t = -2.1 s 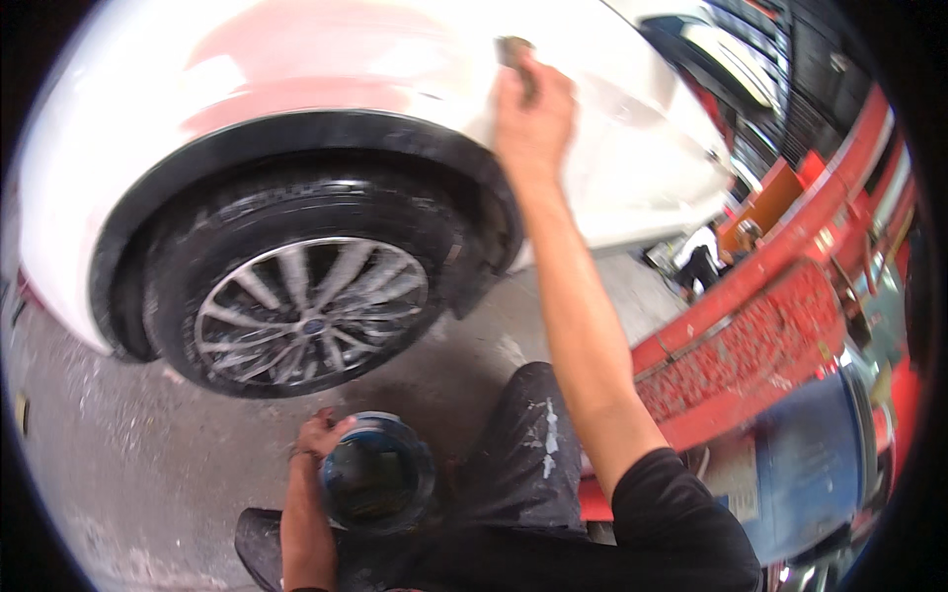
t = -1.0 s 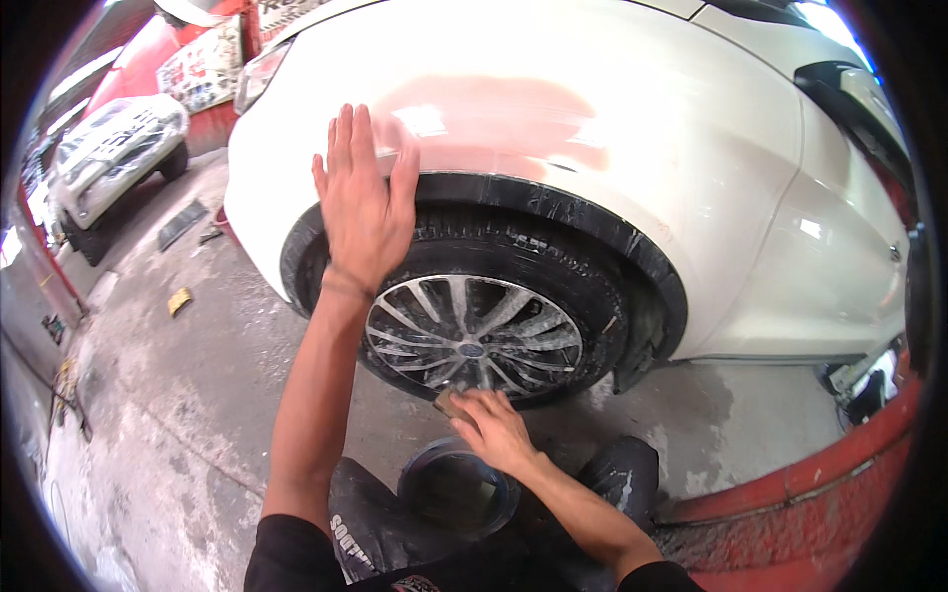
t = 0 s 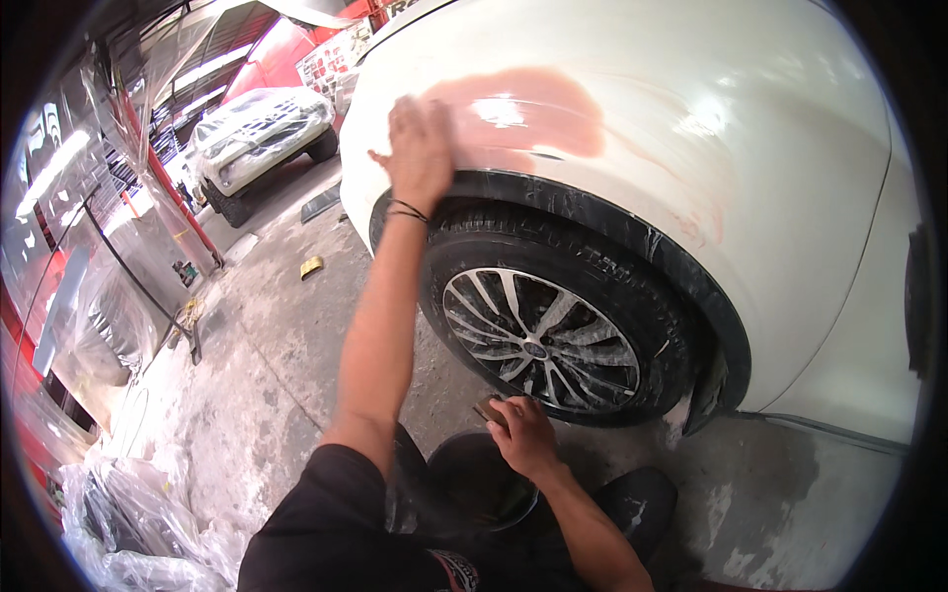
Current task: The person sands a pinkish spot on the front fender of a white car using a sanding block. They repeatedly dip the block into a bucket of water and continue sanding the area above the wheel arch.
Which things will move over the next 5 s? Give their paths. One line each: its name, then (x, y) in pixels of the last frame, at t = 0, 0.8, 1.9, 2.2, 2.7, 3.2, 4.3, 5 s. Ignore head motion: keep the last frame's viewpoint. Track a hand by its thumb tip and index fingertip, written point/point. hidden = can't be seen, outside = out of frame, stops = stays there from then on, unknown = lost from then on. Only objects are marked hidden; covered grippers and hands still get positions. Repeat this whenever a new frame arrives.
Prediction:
brown sanding block: (489, 413) (514, 389) (478, 426) (443, 453) (436, 340) (431, 138) (432, 140) (440, 144)
left hand: (450, 109)/(415, 102) (539, 278)/(532, 213) (467, 416)/(469, 408) (443, 454)/(445, 452) (453, 275)/(474, 270) (443, 121)/(424, 150) (457, 138)/(436, 148) (463, 149)/(441, 162)
right hand: (496, 425)/(501, 402) (504, 395)/(509, 384) (507, 488)/(515, 487) (461, 453)/(464, 469) (395, 189)/(407, 207) outside outside/(499, 3) (493, 0)/(475, 8)

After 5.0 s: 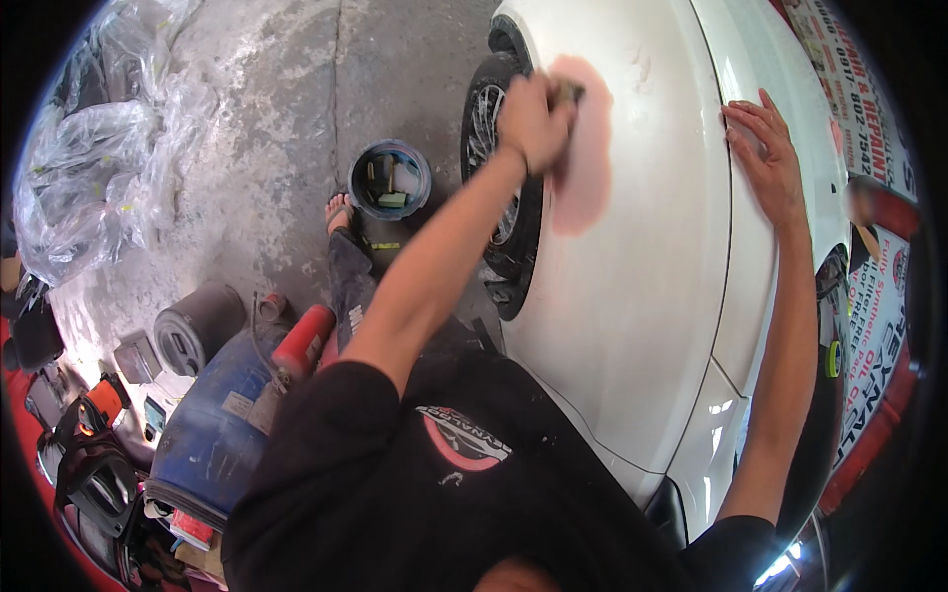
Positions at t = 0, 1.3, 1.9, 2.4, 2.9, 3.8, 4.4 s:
brown sanding block: (567, 93) (585, 272) (608, 149) (611, 154) (625, 171) (626, 143) (637, 186)
left hand: (565, 118)/(552, 100) (578, 279)/(585, 251) (600, 169)/(600, 139) (608, 168)/(610, 134) (616, 172)/(618, 140) (619, 155)/(614, 127) (629, 193)/(633, 158)
right hand: (734, 133)/(728, 110) (737, 146)/(730, 122) (734, 147)/(732, 125) (737, 152)/(735, 130) (742, 154)/(737, 135) (737, 151)/(735, 128) (737, 163)/(736, 138)

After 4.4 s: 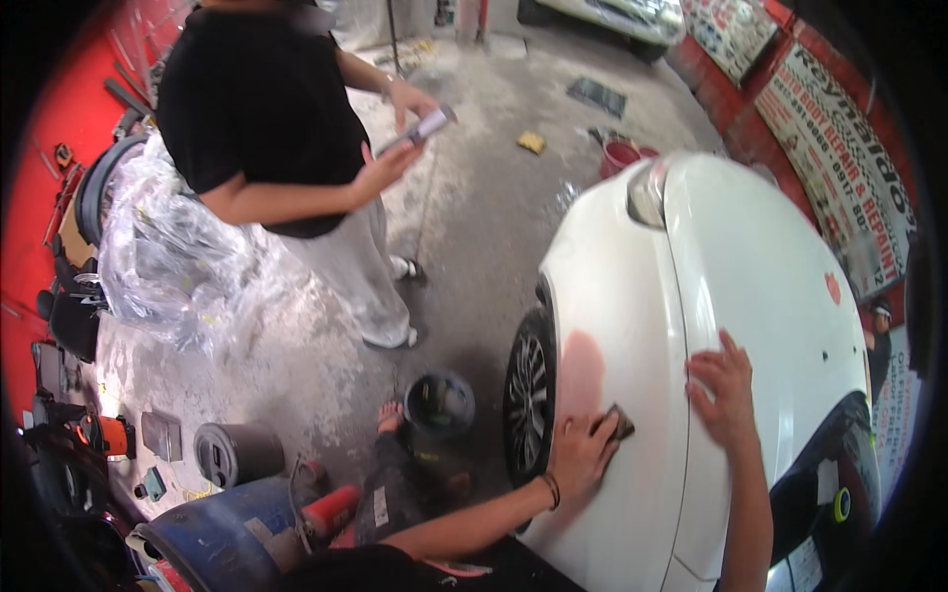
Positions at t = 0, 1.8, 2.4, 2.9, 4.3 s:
brown sanding block: (616, 425) (593, 330) (606, 385) (603, 357) (585, 399)
left hand: (611, 431)/(614, 403) (596, 349)/(590, 333) (600, 398)/(602, 370) (595, 379)/(600, 356) (584, 409)/(582, 387)

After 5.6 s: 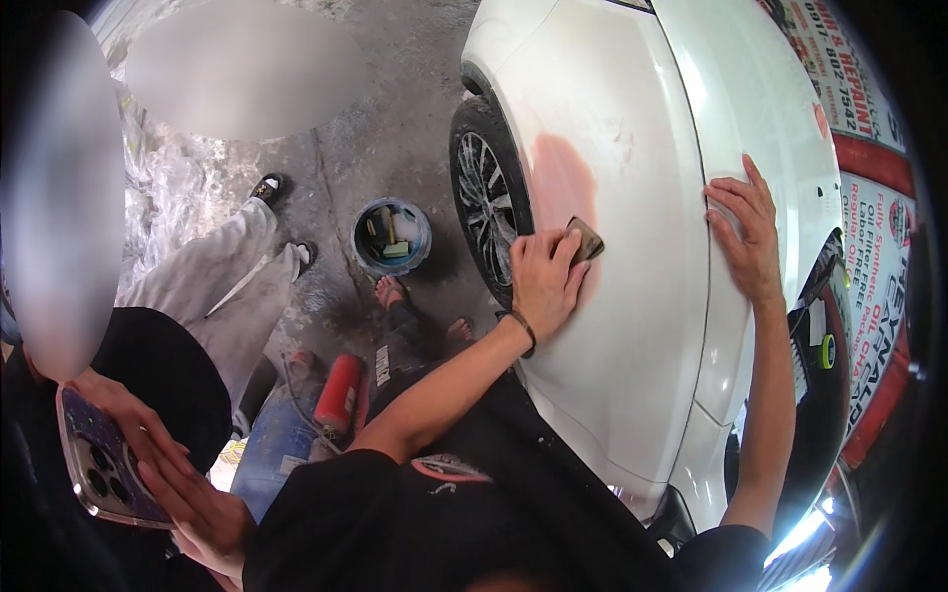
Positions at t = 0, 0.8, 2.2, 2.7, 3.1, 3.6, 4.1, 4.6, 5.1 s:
brown sanding block: (584, 241) (554, 158) (556, 289) hidden hidden hidden hidden hidden hidden
left hand: (577, 248)/(573, 216) (565, 183)/(549, 165) (555, 299)/(555, 274) (409, 325)/(403, 303) (337, 359)/(328, 340) (316, 392)/(308, 385) (311, 363)/(303, 354) (315, 364)/(304, 356) (325, 372)/(314, 363)
right hand: (715, 213)/(711, 194) (709, 191)/(707, 162) (699, 169)/(697, 147) (705, 204)/(707, 186) (678, 195)/(682, 176) (469, 330)/(463, 312) (505, 314)/(501, 292) (556, 322)/(561, 293) (531, 256)/(547, 205)

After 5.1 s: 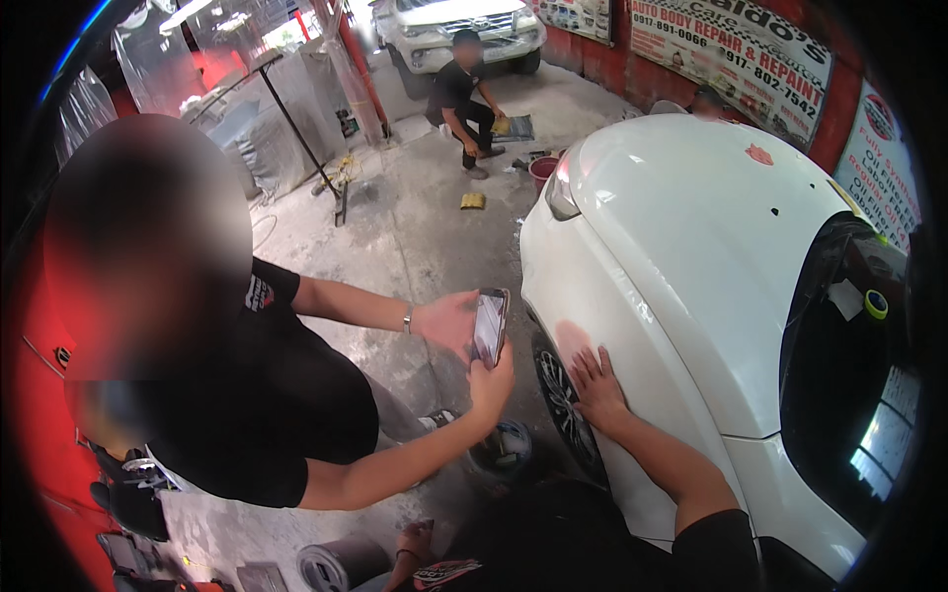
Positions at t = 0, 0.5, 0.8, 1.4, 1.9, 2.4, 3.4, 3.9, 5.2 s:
left hand: (431, 529)/(423, 526) (437, 564)/(434, 563) (435, 551)/(428, 547) (441, 554)/(434, 551) (430, 550)/(427, 549) (432, 553)/(427, 552) (435, 554)/(427, 550) (432, 549)/(426, 546) (450, 466)/(448, 455)
right hand: (575, 404)/(574, 366) (541, 433)/(546, 402) (539, 451)/(541, 427) (568, 382)/(565, 347) (561, 384)/(559, 344) (541, 410)/(539, 379) (526, 458)/(522, 450) (523, 461)/(525, 455) (482, 445)/(480, 429)

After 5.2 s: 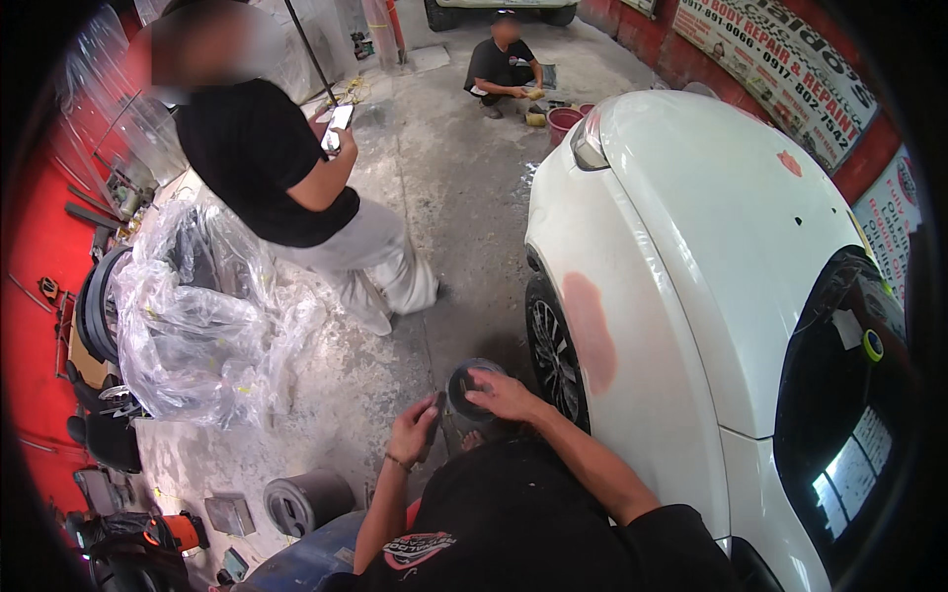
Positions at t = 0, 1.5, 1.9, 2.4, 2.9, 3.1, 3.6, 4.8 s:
brown sanding block: (436, 413) (456, 338) (361, 321) (276, 285) (349, 182) (384, 148) (412, 95) (542, 279)
black sanding pad: hidden (439, 352) (353, 339) (337, 257) (328, 190) (368, 144) (400, 101) (546, 273)
left hand: (434, 412)/(433, 399) (446, 354)/(466, 346) (342, 337)/(371, 328) (263, 293)/(287, 283) (313, 174)/(335, 172) (355, 129)/(377, 127) (399, 80)/(426, 84) (563, 212)/(595, 223)
right hand: (473, 394)/(471, 376) (474, 377)/(481, 362) (363, 346)/(376, 328) (276, 307)/(287, 285) (343, 199)/(359, 183) (376, 164)/(392, 149) (401, 114)/(418, 95) (538, 264)/(547, 293)

